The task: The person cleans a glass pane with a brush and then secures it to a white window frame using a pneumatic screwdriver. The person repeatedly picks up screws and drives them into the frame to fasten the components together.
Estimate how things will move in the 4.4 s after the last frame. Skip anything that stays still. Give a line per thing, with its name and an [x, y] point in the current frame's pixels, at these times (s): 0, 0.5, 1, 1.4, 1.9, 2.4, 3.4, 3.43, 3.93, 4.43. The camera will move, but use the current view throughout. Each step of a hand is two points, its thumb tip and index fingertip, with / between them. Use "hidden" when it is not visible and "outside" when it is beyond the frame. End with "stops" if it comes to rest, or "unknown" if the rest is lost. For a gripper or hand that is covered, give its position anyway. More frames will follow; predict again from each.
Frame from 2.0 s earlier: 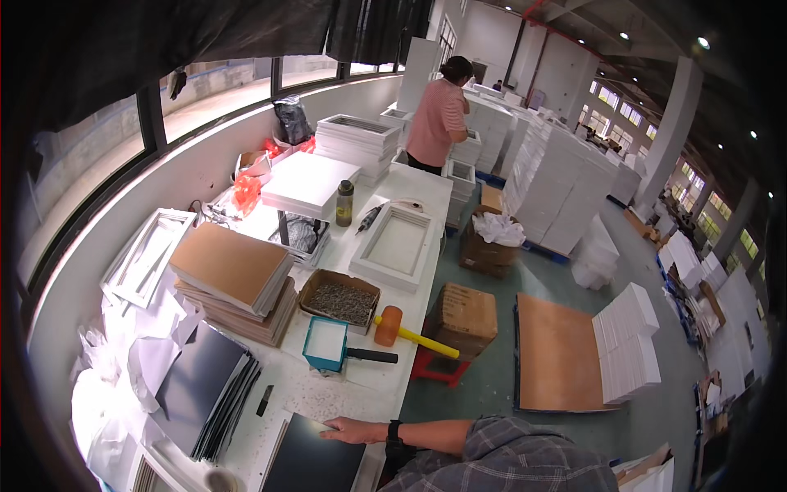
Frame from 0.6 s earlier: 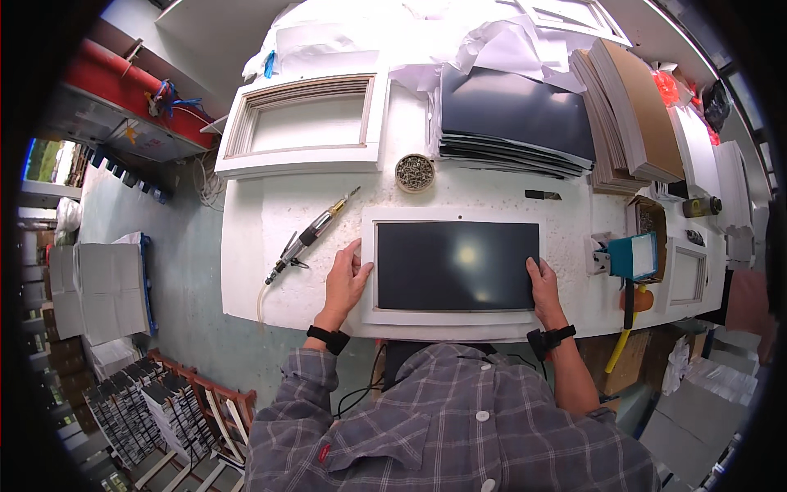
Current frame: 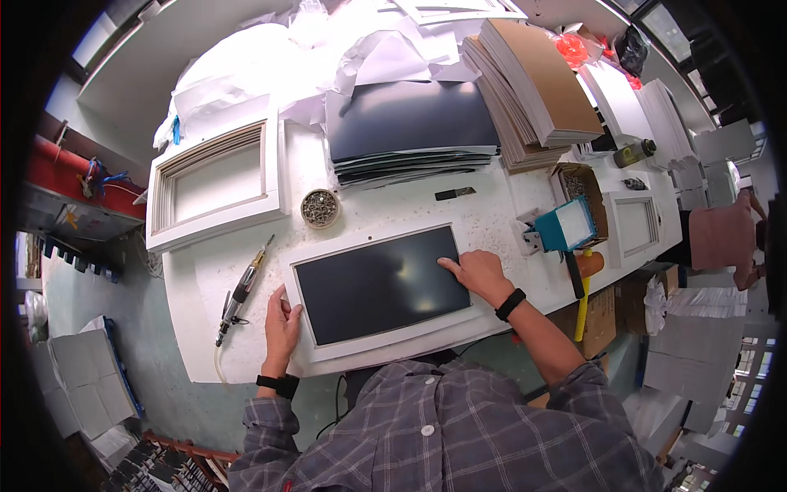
left hand: [299, 310]/[285, 286] [424, 276]/[421, 234] [433, 261]/[428, 231] [402, 304]/[388, 257] [356, 324]/[326, 284] [349, 323]/[323, 279] [321, 340]/[322, 289] [321, 340]/[322, 288] [320, 333]/[321, 283] [495, 313]/[479, 261]
right hand: [443, 264]/[468, 273] [449, 271]/[460, 275] [440, 285]/[452, 280] [460, 290]/[469, 284] [452, 303]/[471, 286] [444, 299]/[460, 275] [448, 308]/[463, 291] [449, 307]/[464, 291] [447, 301]/[463, 285] [560, 269]/[579, 259]

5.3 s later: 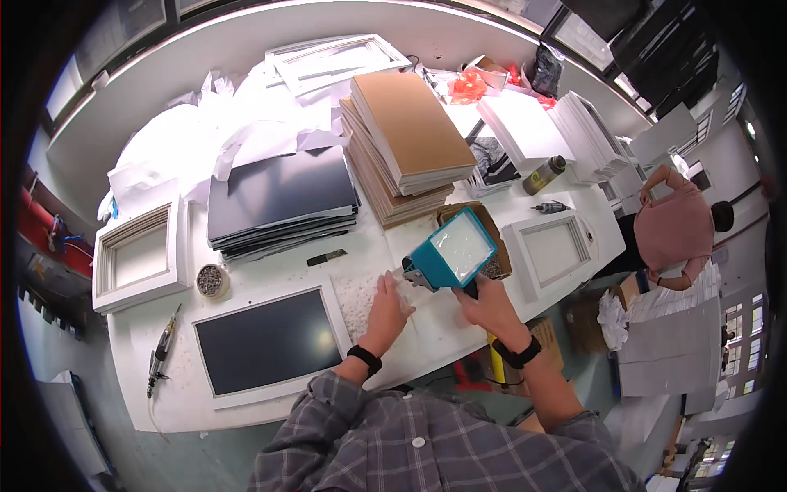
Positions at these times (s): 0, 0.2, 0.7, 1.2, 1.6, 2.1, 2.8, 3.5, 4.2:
teal glue roller with black handle: [453, 253] [435, 253] [350, 291] [340, 303] [329, 307] [262, 317] [249, 304] [336, 340] [211, 347]
left hand: [411, 308]/[391, 275] [391, 338]/[382, 325] [201, 395]/[199, 387] [207, 381]/[191, 371] [211, 381]/[193, 371] [213, 380]/[195, 370] [213, 378]/[194, 368] [202, 378]/[189, 370] [198, 382]/[187, 373]
right hand: [457, 291]/[466, 284] [448, 294]/[458, 288] [385, 306]/[391, 299] [376, 313]/[382, 305] [365, 313]/[369, 305] [295, 325]/[294, 313] [282, 317]/[282, 310] [371, 345]/[376, 336] [240, 359]/[238, 348]

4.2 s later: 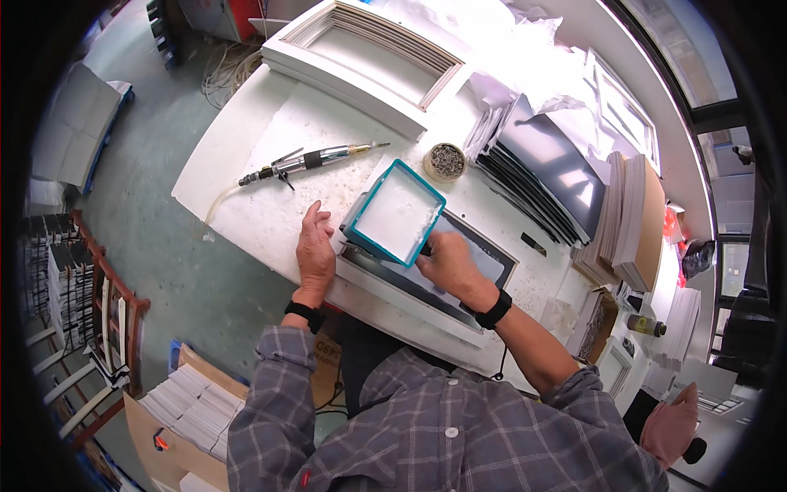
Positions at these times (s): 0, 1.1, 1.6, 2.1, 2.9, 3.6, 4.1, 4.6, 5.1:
teal glue roller with black handle: [395, 215] [539, 312] [618, 342] [601, 336] [583, 329] [590, 329] stops
left hand: [322, 224]/[318, 203] [322, 222]/[315, 197] [309, 215]/[303, 193] [308, 215]/[301, 194] [306, 215]/[300, 193] [324, 215]/[303, 191] [545, 333]/[543, 296] [536, 320]/[527, 292] [529, 303]/[524, 279]
right hand: [415, 254]/[422, 243] [525, 342]/[532, 336] [584, 357]/[581, 363] [569, 350]/[570, 354] [552, 343]/[553, 352] [618, 341]/[622, 338] [630, 272]/[639, 277] [624, 288]/[641, 283] [632, 282]/[644, 269]

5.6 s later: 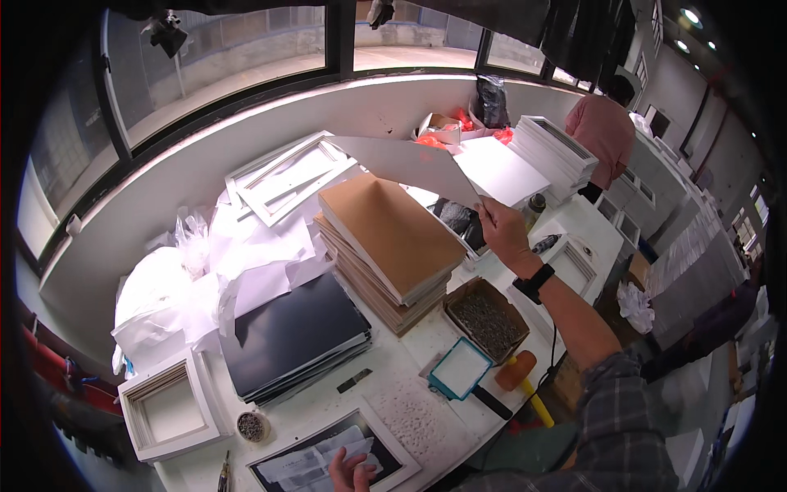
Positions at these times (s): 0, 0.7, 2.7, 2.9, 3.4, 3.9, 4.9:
brown and white backing board: [412, 166] [373, 247] outside outside outside outside [315, 479]
left hand: [360, 468]/[345, 450] outside outside outside outside outside outside
right hand: [477, 210]/[475, 202] [518, 296]/[507, 295] outside outside outside [473, 481]/[465, 462] [389, 428]/[383, 403]

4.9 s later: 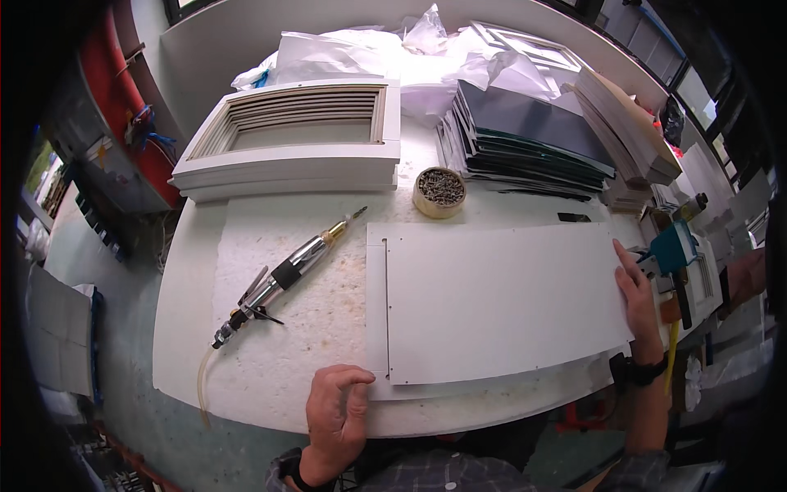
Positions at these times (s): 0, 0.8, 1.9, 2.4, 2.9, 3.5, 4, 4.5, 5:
brown and white backing board: [510, 301] [503, 304] [489, 313] [497, 302] stops
left hand: [365, 384]/[365, 379] [366, 387]/[374, 363] [374, 397]/[393, 372] [512, 354]/[541, 299] [556, 288]/[561, 245] [556, 286]/[560, 245] [510, 306]/[517, 253] [437, 307]/[441, 248] [439, 307]/[441, 249]
right hand: [619, 271]/[614, 244] [613, 269]/[609, 241] [568, 295]/[576, 262] [565, 295]/[575, 265] [565, 297]/[576, 265] [578, 347]/[586, 291] [578, 347]/[585, 293] [576, 340]/[582, 292] [569, 307]/[573, 260]

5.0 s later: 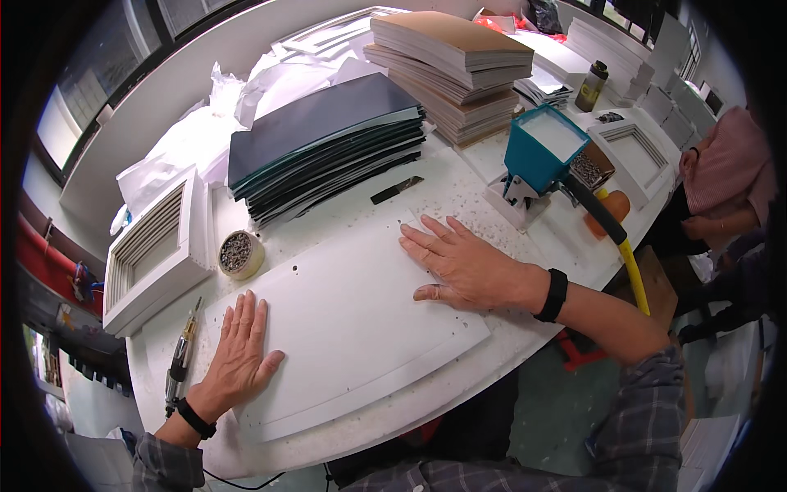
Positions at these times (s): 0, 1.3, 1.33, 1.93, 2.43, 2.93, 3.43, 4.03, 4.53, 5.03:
pneumatic screwdriver: [180, 360] [180, 360] [180, 360] [180, 360] [180, 360] [180, 360] [180, 360] [180, 360] [191, 352] [163, 369]
left hand: [278, 354]/[261, 303] [282, 352]/[259, 302] [276, 353]/[253, 305] [276, 425]/[238, 357] [273, 431]/[229, 359] [235, 454]/[249, 456] [199, 442]/[245, 427] [183, 444]/[165, 431] [171, 442]/[166, 436] [122, 444]/[117, 441]
right hand: [417, 297]/[409, 239] [423, 299]/[421, 244] [423, 298]/[421, 243] [422, 296]/[423, 236] [358, 439]/[335, 380] [511, 339]/[504, 314] [517, 332]/[509, 306] [521, 367]/[514, 349] [475, 379]/[458, 373] [266, 393]/[212, 357]

